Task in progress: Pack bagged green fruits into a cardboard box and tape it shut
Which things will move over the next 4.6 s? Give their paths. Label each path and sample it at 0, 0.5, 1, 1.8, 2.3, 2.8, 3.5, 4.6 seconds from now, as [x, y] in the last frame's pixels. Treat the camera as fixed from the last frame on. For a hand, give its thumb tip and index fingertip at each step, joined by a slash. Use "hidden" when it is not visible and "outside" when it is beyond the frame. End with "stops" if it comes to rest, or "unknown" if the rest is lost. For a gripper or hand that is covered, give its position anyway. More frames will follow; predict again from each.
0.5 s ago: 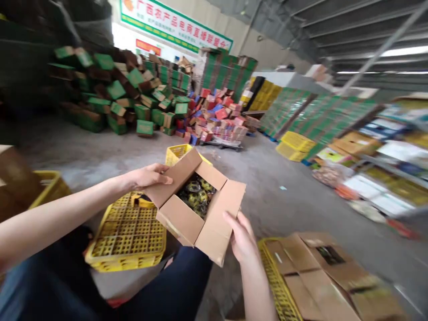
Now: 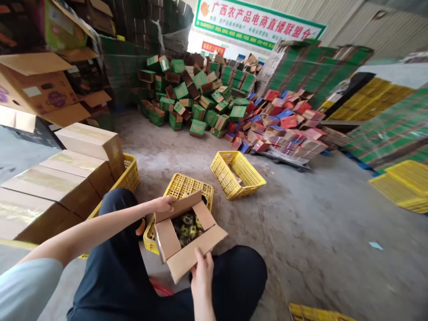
left hand: [173, 210]/[179, 205] [175, 207]/[186, 199] [176, 229]/[177, 221] [160, 206]/[168, 197] [158, 212]/[161, 201] [169, 237]/[170, 208] [166, 245]/[175, 207] [177, 223]/[179, 197]
right hand: [199, 245]/[201, 246] [203, 246]/[213, 242] [198, 232]/[200, 221] [217, 229]/[224, 220] [207, 236]/[215, 225] [199, 241]/[201, 224] [198, 249]/[201, 212] [209, 227]/[216, 214]

